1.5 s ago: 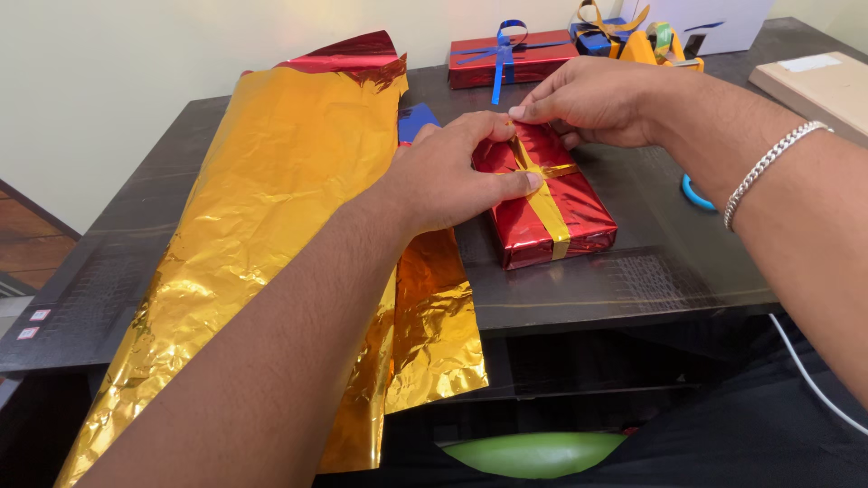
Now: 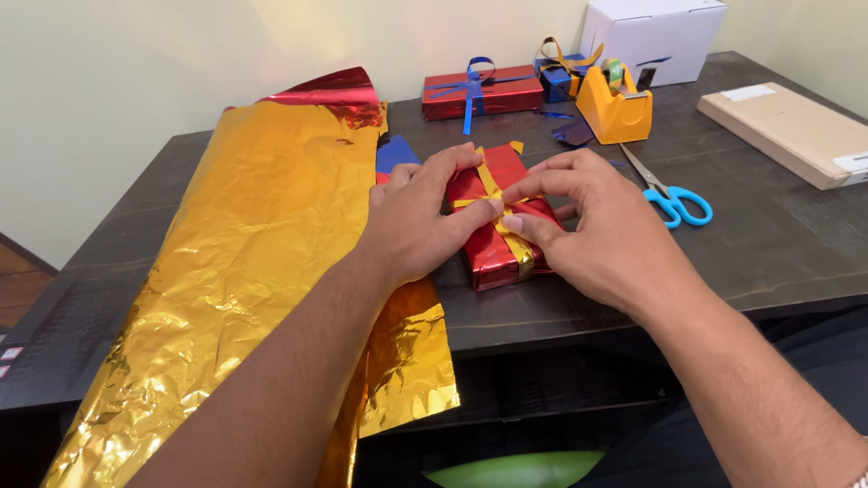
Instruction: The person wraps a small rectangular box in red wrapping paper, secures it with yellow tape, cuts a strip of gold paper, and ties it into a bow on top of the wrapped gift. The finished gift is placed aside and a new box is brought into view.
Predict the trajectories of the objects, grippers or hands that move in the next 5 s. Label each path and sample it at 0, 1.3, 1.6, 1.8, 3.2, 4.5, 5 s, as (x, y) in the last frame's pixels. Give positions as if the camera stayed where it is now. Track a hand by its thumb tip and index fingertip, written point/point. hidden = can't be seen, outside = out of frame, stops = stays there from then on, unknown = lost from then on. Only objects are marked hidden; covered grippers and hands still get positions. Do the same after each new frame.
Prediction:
orange tape dispenser: (614, 103) (614, 103) (604, 111) (624, 92) (697, 142) (686, 145) (679, 143)
right hand: (508, 227)/(509, 196) (626, 78)/(642, 92) (613, 115)/(665, 58) (641, 102)/(690, 47) (697, 125)/(734, 134) (736, 114)/(737, 117) (756, 123)/(758, 123)

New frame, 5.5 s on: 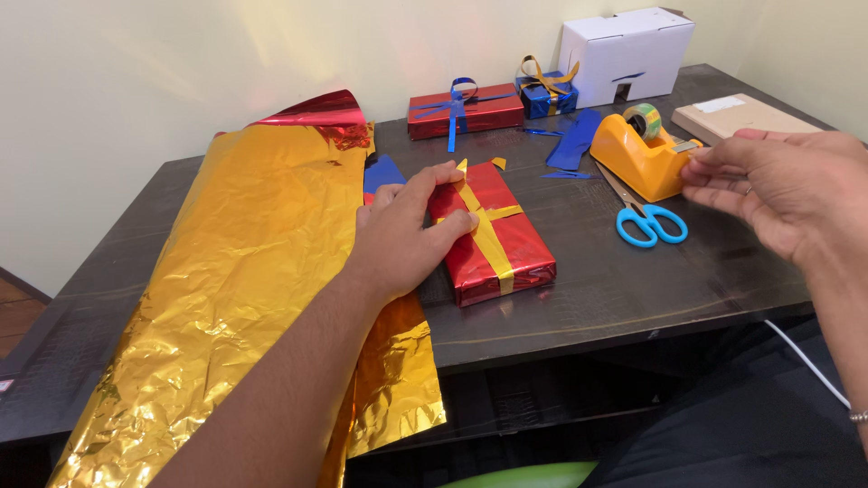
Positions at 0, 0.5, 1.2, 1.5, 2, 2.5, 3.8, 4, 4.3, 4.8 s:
orange tape dispenser: (644, 156) (646, 153) (625, 156) (623, 154) (622, 155) (625, 154) (614, 124) stops
right hand: (713, 154)/(715, 152) (709, 156)/(710, 155) (734, 142)/(735, 137) (735, 137)/(741, 131) (703, 167)/(716, 158) (711, 172)/(733, 161) (493, 227)/(491, 190) (491, 226)/(495, 196) (489, 224)/(502, 209) (485, 225)/(512, 206)

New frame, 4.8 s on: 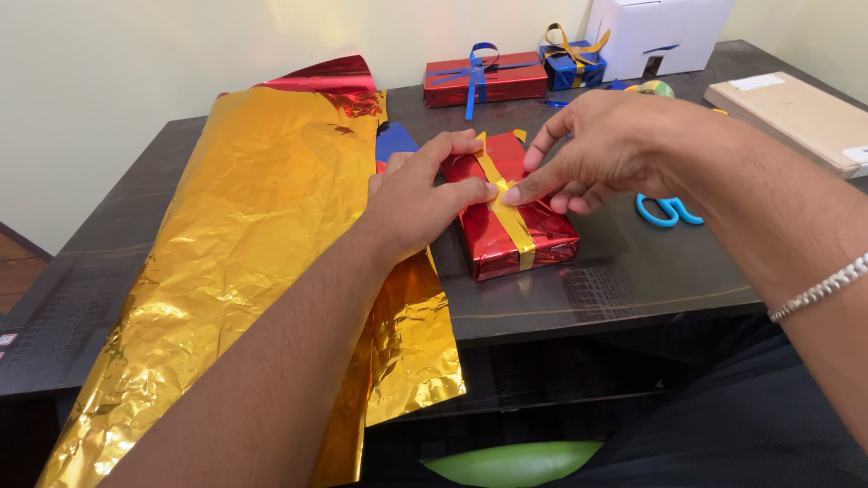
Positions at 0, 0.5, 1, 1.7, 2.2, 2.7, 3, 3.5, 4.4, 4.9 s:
orange tape dispenser: (652, 92) (652, 92) (652, 92) (656, 127) (689, 125) (689, 124) (688, 122) (702, 122) (707, 112) (709, 100)
right hand: (506, 197)/(534, 179) (529, 208)/(503, 208) (705, 103)/(713, 92) (688, 103)/(723, 102) (734, 103)/(759, 106) (730, 93)/(731, 102) (755, 92)/(736, 104) (753, 101)/(732, 109) (725, 131)/(721, 141) (729, 155)/(728, 167)

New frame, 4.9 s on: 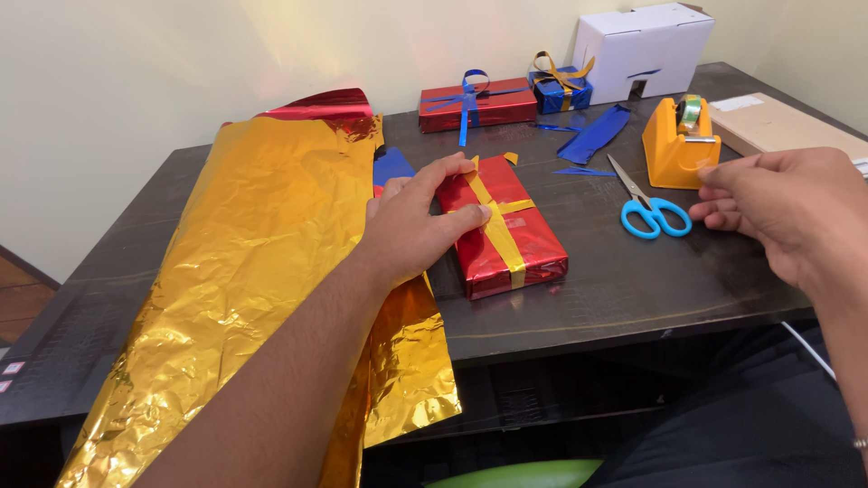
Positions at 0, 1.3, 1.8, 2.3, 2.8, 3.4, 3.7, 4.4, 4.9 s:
left hand: (484, 218)/(466, 168) (485, 216)/(460, 161) (484, 218)/(456, 156) (480, 214)/(452, 187) (480, 211)/(449, 187) (480, 212)/(463, 161) (483, 214)/(462, 170) stops
right hand: (708, 174)/(708, 184) (475, 184)/(485, 182) (467, 181)/(477, 179) (472, 170)/(481, 167) (474, 172)/(483, 168) (472, 177)/(487, 172) (478, 182)/(489, 179) (517, 175)/(526, 179) (532, 190)/(488, 179)

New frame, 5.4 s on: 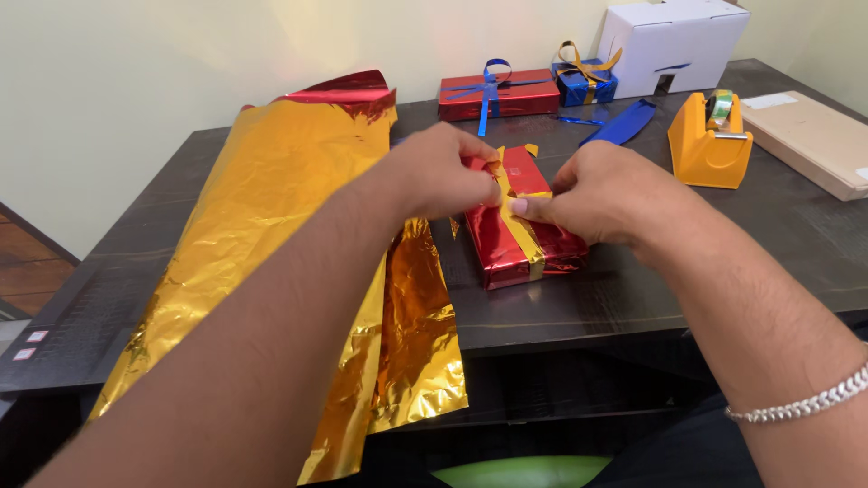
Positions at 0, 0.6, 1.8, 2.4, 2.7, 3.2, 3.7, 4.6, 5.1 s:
red gift box with gold ribbon: (522, 220) (513, 198) (487, 138) (481, 177) (476, 199) (485, 212) (485, 216) (482, 211) (463, 201)
left hand: (491, 196)/(489, 163) (484, 145)/(466, 220) (429, 109)/(485, 103) (475, 167)/(479, 165) (477, 180)/(419, 187) (476, 205)/(424, 213) (463, 182)/(426, 199) (479, 277)/(452, 214) (456, 241)/(437, 213)
right hand: (517, 212)/(559, 207) (515, 149)/(517, 173) (528, 140)/(519, 150) (520, 170)/(515, 178) (509, 188)/(506, 197) (510, 197)/(522, 203) (527, 204)/(529, 198) (511, 232)/(525, 205) (496, 227)/(510, 205)

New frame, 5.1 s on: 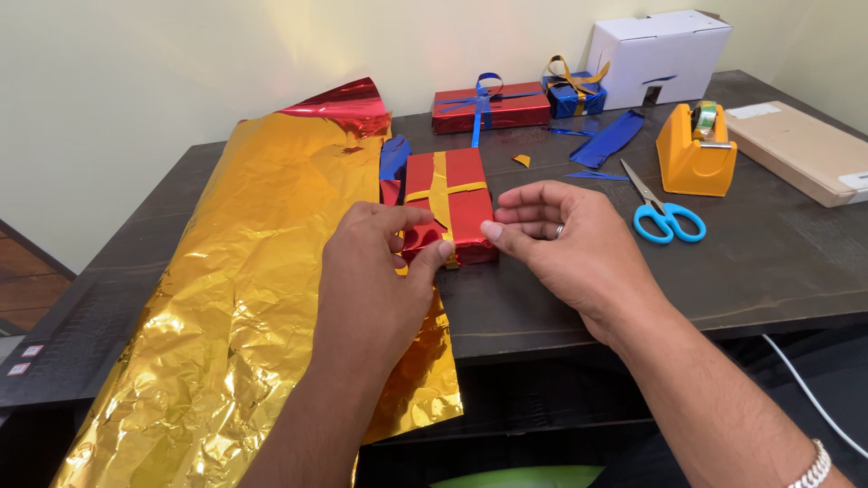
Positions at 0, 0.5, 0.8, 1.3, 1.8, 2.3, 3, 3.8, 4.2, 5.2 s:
red gift box with gold ribbon: (449, 206) (448, 207) (449, 202) (454, 205) (473, 211) stops
left hand: (447, 245)/(428, 218) (448, 269)/(417, 202) (452, 261)/(414, 204) (439, 255)/(421, 201) (408, 225)/(402, 206) (445, 235)/(426, 216) (450, 223)/(429, 218) (392, 205)/(388, 185) (327, 197)/(321, 172) (405, 265)/(371, 237)
right hand: (486, 231)/(500, 209) (479, 259)/(491, 201) (479, 259)/(495, 202) (487, 227)/(496, 212) (498, 213)/(504, 210) (500, 229)/(509, 212) (539, 217)/(545, 203) (546, 199)/(553, 186) (534, 192)/(540, 178) (626, 246)/(685, 225)

